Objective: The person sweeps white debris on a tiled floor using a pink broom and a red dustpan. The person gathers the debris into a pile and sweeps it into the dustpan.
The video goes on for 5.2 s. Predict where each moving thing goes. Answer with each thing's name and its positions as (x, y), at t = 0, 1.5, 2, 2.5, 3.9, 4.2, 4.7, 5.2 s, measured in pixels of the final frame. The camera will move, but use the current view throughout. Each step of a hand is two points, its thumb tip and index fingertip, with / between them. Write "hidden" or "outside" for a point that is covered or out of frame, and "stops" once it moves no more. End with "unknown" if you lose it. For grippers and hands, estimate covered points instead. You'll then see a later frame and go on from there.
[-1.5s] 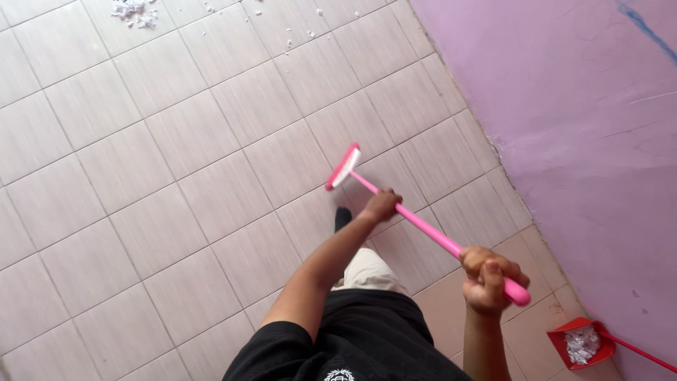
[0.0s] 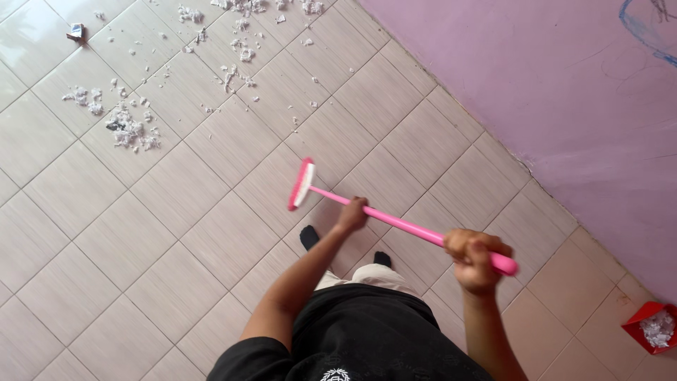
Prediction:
pink broom: (372, 213) (238, 66) (176, 29) (203, 30) (211, 33) (219, 19) (237, 47) (237, 60)
small clump of white paper scraps: (232, 77) (232, 77) (189, 15) (221, 31) (232, 31) (232, 39) (238, 44) (231, 47)
left hand: (371, 207)/(367, 206) (258, 92)/(257, 93) (213, 59)/(208, 57) (251, 73)/(247, 74) (247, 76)/(252, 71) (256, 62)/(263, 55) (266, 79)/(270, 77) (265, 97)/(269, 98)
right hand: (476, 240)/(473, 258) (267, 29)/(274, 49) outside/(160, 11) outside outside outside (213, 22)/(212, 29) (223, 20)/(229, 55)

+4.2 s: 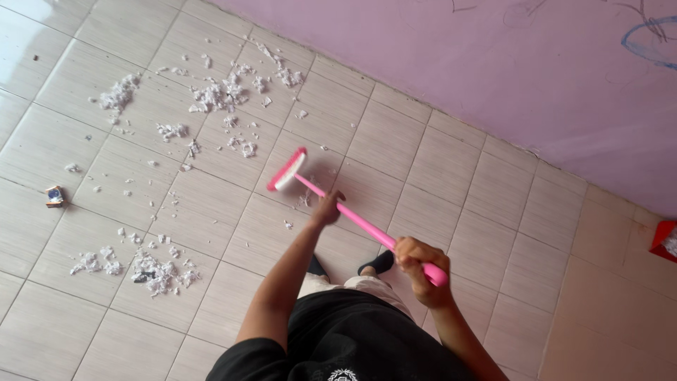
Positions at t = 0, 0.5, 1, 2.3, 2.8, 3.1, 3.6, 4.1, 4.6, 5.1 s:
pink broom: (343, 210) (358, 221) (377, 242) (317, 253) (232, 255) (266, 252) (307, 240) (293, 261) (359, 227) (351, 228)
small clump of white paper scraps: (309, 190) (317, 194) (322, 206) (325, 199) stops
left hand: (341, 204)/(346, 196) (355, 215)/(358, 211) (366, 235)/(371, 235) (321, 241)/(327, 237) (241, 244)/(242, 239) (278, 237)/(281, 234) (312, 229)/(316, 227) (299, 253)/(300, 249) (359, 219)/(358, 217) (350, 222)/(343, 225)
right hand: (402, 258)/(407, 270) (410, 256)/(404, 259) (480, 287)/(481, 306) (405, 274)/(418, 286) (303, 279)/(309, 278) (308, 278)/(317, 285) (414, 259)/(424, 271) (351, 276)/(359, 282) (461, 254)/(463, 268) (438, 221)/(439, 228)

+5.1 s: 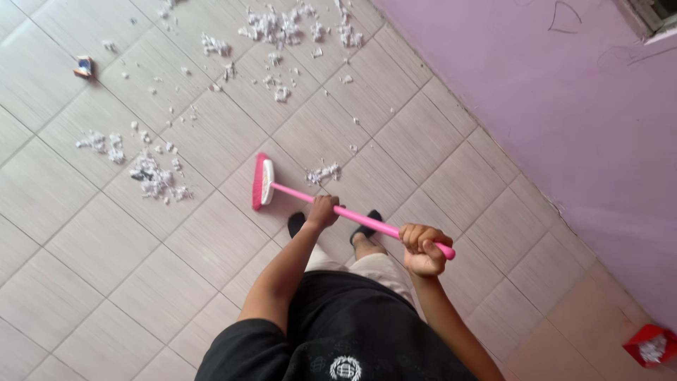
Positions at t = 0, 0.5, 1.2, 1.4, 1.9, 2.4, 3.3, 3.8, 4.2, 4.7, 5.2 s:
pink broom: (342, 212) (452, 190) (399, 119) (357, 94) (388, 96) (380, 49) (420, 103) (417, 75) (417, 116) (428, 118) (412, 93)
left hand: (345, 204)/(337, 204) (440, 189)/(438, 189) (386, 130)/(382, 125) (354, 111)/(352, 103) (395, 129)/(387, 127) (381, 80)/(378, 78) (412, 128)/(412, 135) (407, 99)/(409, 103) (405, 139)/(406, 145) (410, 141)/(414, 148) (401, 123)/(400, 119)
right hand: (427, 242)/(425, 249) (561, 229)/(560, 243) (519, 158)/(512, 169) (439, 124)/(436, 139) (453, 94)/(441, 118) (429, 81)/(414, 98) (498, 153)/(482, 168) (422, 105)/(424, 107) (427, 137)/(434, 149) (483, 158)/(466, 178) (424, 104)/(424, 117)

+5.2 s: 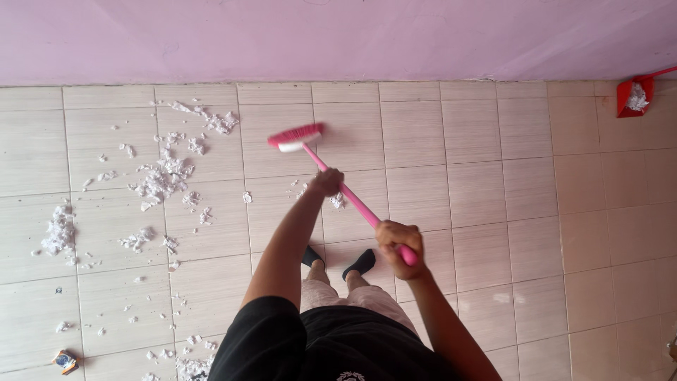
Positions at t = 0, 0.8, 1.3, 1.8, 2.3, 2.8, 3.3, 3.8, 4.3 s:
pink broom: (342, 187) (325, 224) (330, 239) (370, 235) (364, 240) (460, 248) (436, 252) (485, 237) (458, 223)
small clump of white paper scraps: (335, 198) (335, 198) (335, 198) (335, 198) (335, 198) (368, 217) (388, 216) (402, 220) hidden
left hand: (345, 186)/(341, 183) (331, 205)/(326, 209) (341, 220)/(338, 222) (368, 221)/(367, 215) (355, 225)/(357, 221) (434, 233)/(439, 233) (408, 235)/(412, 235) (451, 226)/(451, 228) (428, 204)/(430, 204)
right hand: (381, 246)/(391, 253) (451, 275)/(435, 279) (403, 270)/(409, 283) (493, 279)/(494, 294) (449, 278)/(456, 291) (595, 289)/(594, 300) (548, 273)/(553, 281) (636, 269)/(639, 284) (557, 263)/(559, 275)

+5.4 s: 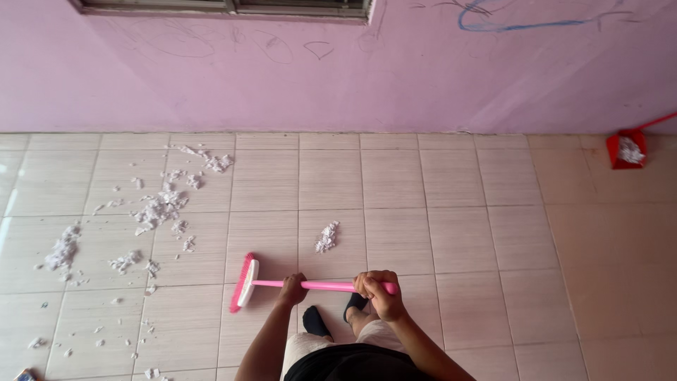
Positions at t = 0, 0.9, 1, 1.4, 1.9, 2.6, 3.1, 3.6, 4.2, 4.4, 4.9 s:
pink broom: (311, 285) (331, 296) (318, 293) (374, 280) (417, 251) (438, 241) (439, 242) (365, 316) (360, 326) (324, 365) outside
small clump of white paper scraps: (328, 237) (328, 237) (328, 237) (328, 237) (328, 237) (396, 210) (359, 227) stops
left hand: (313, 280)/(309, 278) (336, 287)/(329, 288) (324, 285)/(318, 284) (376, 273)/(372, 270) (408, 244)/(401, 248) (424, 233)/(421, 240) (424, 239)/(421, 244) (360, 296)/(354, 304) (368, 290)/(363, 296) (332, 324)/(328, 331) outside
right hand: (367, 281)/(375, 296) (421, 307)/(424, 327) (394, 303)/(400, 320) (439, 299)/(446, 316) (530, 259)/(529, 274) (522, 238)/(527, 254) (576, 231)/(577, 248) (437, 312)/(451, 321) outside outside outside

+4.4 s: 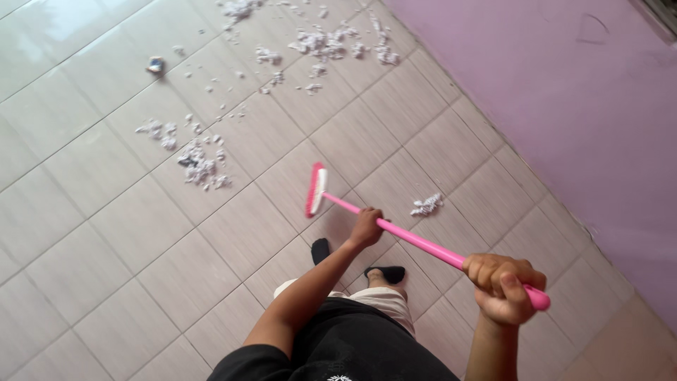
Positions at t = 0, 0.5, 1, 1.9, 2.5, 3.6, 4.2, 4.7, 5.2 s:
pink broom: (387, 225) (259, 230) (314, 204) (326, 193) (369, 216) (405, 225) (355, 191) (441, 244) (380, 215)
left hand: (390, 221)/(381, 222) (263, 227)/(262, 222) (332, 200)/(326, 203) (339, 192)/(336, 192) (369, 217)/(368, 215) (404, 224)/(398, 221) (351, 193)/(352, 189) (432, 245)/(432, 242) (373, 219)/(367, 215)
right hand: (505, 276)/(511, 295) (317, 234)/(320, 246) (375, 216)/(378, 231) (373, 224)/(375, 238) (471, 275)/(470, 294) (505, 303)/(509, 327) (397, 238)/(398, 251) (544, 319)/(529, 339) (486, 237)/(484, 252)

